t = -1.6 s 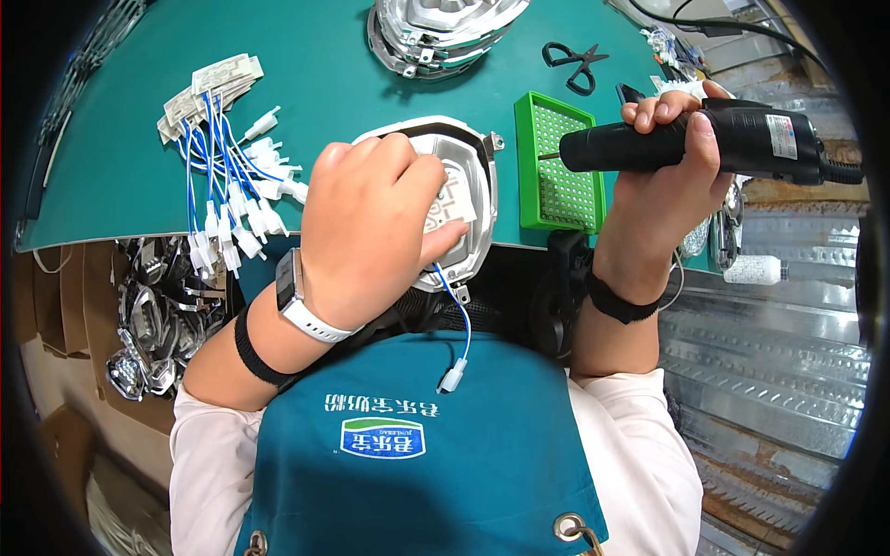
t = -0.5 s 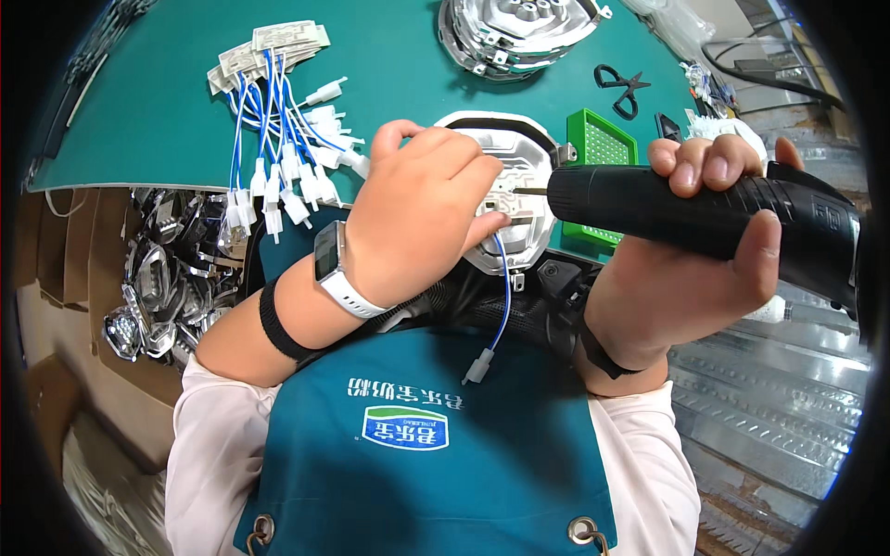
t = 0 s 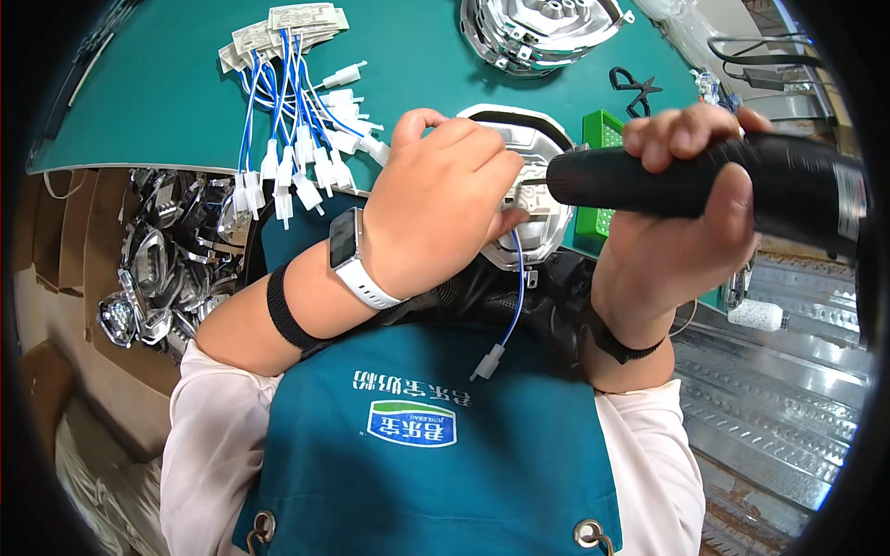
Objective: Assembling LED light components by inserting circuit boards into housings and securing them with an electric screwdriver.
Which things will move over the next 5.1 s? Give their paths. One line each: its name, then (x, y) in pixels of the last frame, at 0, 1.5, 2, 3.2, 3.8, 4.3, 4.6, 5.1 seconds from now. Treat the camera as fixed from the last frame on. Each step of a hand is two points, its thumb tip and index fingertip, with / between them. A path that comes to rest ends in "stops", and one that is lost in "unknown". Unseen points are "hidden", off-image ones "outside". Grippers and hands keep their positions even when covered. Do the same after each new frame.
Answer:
black electric screwdriver: (702, 182) (684, 249) (687, 250) (686, 236) (676, 246) stops
chrome housing with wired circuit board: (512, 188) (192, 317) (153, 270) (149, 303) hidden hidden hidden hidden
stack of chrome lamp housings: (540, 31) (540, 31) (540, 31) (540, 31) (540, 31) (538, 23) (544, 21) (551, 83)
chrome lamp housing: (549, 14) (549, 14) (549, 14) (549, 14) (549, 14) (549, 7) (552, 3) (558, 47)
left hand: (504, 217)/(516, 170) (185, 297)/(200, 288) (129, 285)/(130, 319) (134, 311)/(138, 304) (136, 198)/(109, 149) (474, 67)/(568, 23) (475, 49)/(552, 4) (448, 140)/(539, 81)
right hand: (751, 185)/(744, 97) (714, 242)/(703, 207) (715, 240)/(705, 209) (712, 222)/(701, 194) (709, 235)/(693, 202) (702, 235)/(681, 202) stops

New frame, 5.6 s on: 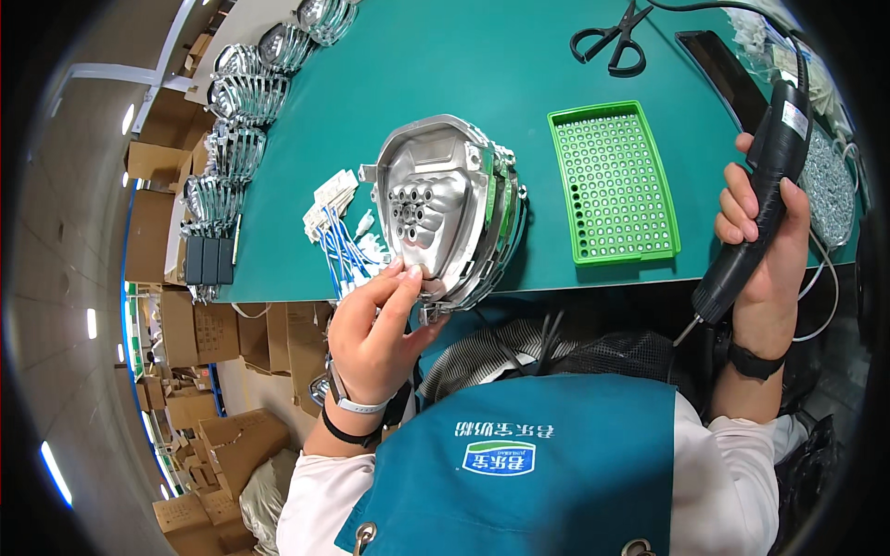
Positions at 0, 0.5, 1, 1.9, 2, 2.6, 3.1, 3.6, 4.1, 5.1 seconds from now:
black electric screwdriver: (758, 206) (757, 204) (762, 204) (766, 193) (769, 188) (768, 190) (822, 211) (722, 205) (641, 151) (285, 341)
stack of chrome lamp housings: (452, 215) (448, 216) (450, 210) (461, 211) (473, 211) (455, 223) stops
chrome lamp housing: (424, 206) (417, 206) (432, 202) (453, 188) (472, 189) (451, 203) (453, 216) stops
white circuit board with blue and white wires: hidden hidden hidden hidden hidden hidden hidden (344, 180) (290, 172) (467, 213)
left hand: (430, 310)/(418, 268) (427, 306)/(411, 267) (437, 307)/(413, 261) (523, 314)/(496, 258) (527, 298)/(521, 267) (501, 297)/(493, 271) (327, 226)/(317, 187) (345, 192)/(339, 174) (300, 184)/(283, 155) (489, 241)/(447, 197)
right hand: (785, 172)/(733, 136) (786, 176)/(732, 140) (790, 178)/(737, 137) (784, 145)/(742, 120) stops

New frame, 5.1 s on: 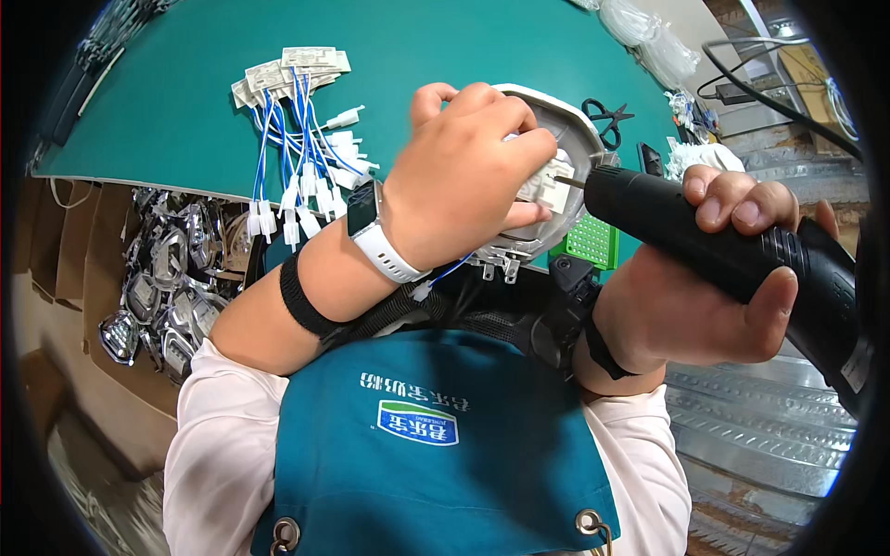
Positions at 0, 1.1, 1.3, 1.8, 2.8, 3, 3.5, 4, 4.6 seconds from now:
black electric screwdriver: (723, 250) (700, 191) (744, 307) (696, 261) (720, 281) (696, 247) (693, 235) (670, 184) (718, 271)
right hand: (793, 328)/(825, 204) (796, 261)/(791, 134) (784, 361)/(801, 288) (720, 258)/(730, 213) (797, 347)/(792, 289) (793, 334)/(774, 253) (796, 306)/(770, 232) (776, 226)/(758, 120) (741, 277)/(760, 225)

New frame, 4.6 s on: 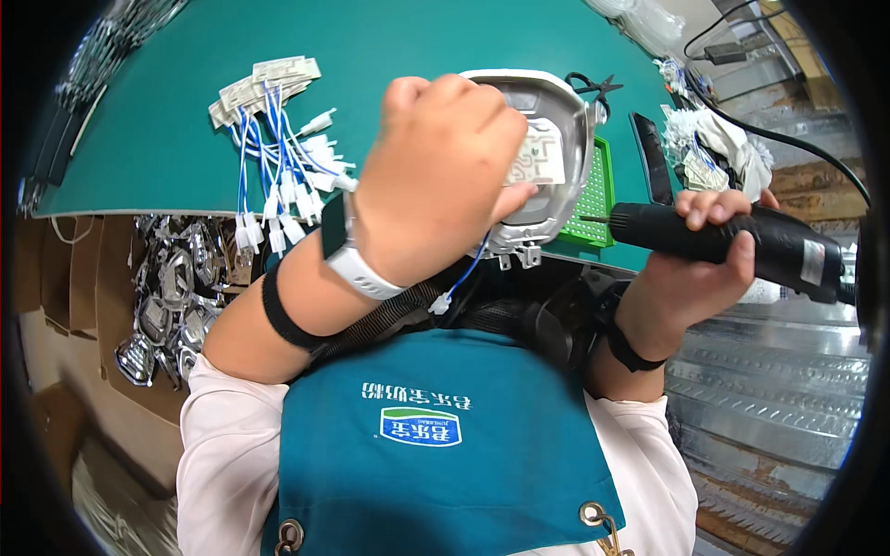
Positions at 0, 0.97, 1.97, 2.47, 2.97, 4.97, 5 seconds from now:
black electric screwdriver: (723, 239) (705, 196) (739, 274) (710, 203) (698, 185) (696, 177) (696, 177)
white circuit board with blue and white wires: hidden hidden outside (515, 172) (522, 175) (514, 172) (513, 171)
left hand: (517, 183)/(518, 134) (99, 277)/(96, 266) (260, 40)/outside (508, 202)/(501, 162) (509, 208)/(506, 167) (495, 198)/(497, 153) (494, 197)/(496, 152)
right hand: (749, 243)/(765, 185) (692, 181)/(722, 146) (795, 341)/(815, 248) (800, 276)/(796, 132) (791, 252)/(781, 105) (689, 149)/(704, 129) (688, 152)/(704, 128)

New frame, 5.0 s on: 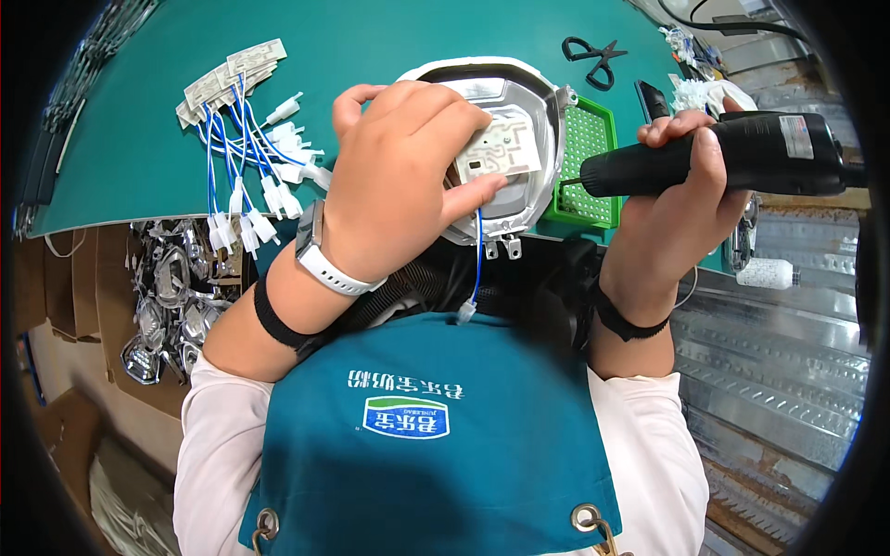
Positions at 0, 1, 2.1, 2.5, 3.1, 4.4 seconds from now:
black electric screwdriver: (712, 157) (654, 125) (723, 167) (719, 156) (705, 134) (730, 179)
chrome lamp housing: (481, 150) (481, 150) (79, 192) (109, 331) hidden hidden
white circuit board with blue and white wires: hidden hidden hidden hidden (219, 79) (490, 140)
left hand: (478, 178)/(476, 128) (491, 184)/(487, 131) (54, 244)/(81, 151) (98, 326)/(102, 322) (219, 92)/(217, 61) (487, 172)/(470, 131)
right hand: (703, 128)/(721, 101) (786, 206)/(758, 27) (709, 159)/(731, 104) (713, 161)/(720, 92) (682, 114)/(708, 70) (810, 236)/(799, 142)

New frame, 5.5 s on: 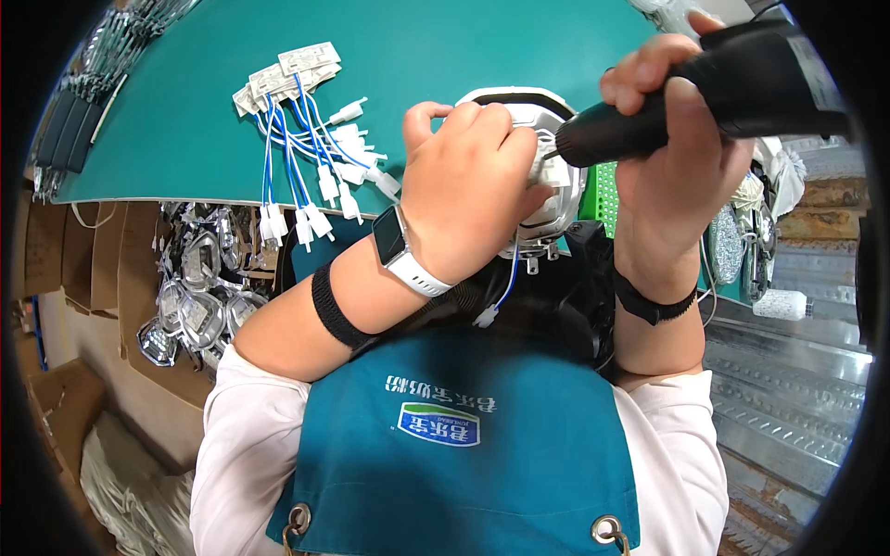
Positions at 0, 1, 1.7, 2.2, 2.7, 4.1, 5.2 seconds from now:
black electric screwdriver: (698, 100) (737, 185) (730, 162) (742, 197) (694, 145) (717, 247) (803, 346)
left hand: (533, 189)/(532, 154) (527, 193)/(524, 149) (526, 191)/(524, 141) (523, 191)/(526, 143) (520, 192)/(526, 141) (401, 274)/(414, 268) (492, 250)/(505, 232)
right hand: (689, 94)/(703, 21) (738, 179)/(754, 124) (712, 133)/(735, 122) (801, 207)/(803, 132) (720, 147)/(741, 69) (803, 286)/(799, 232) (818, 345)/(829, 341)

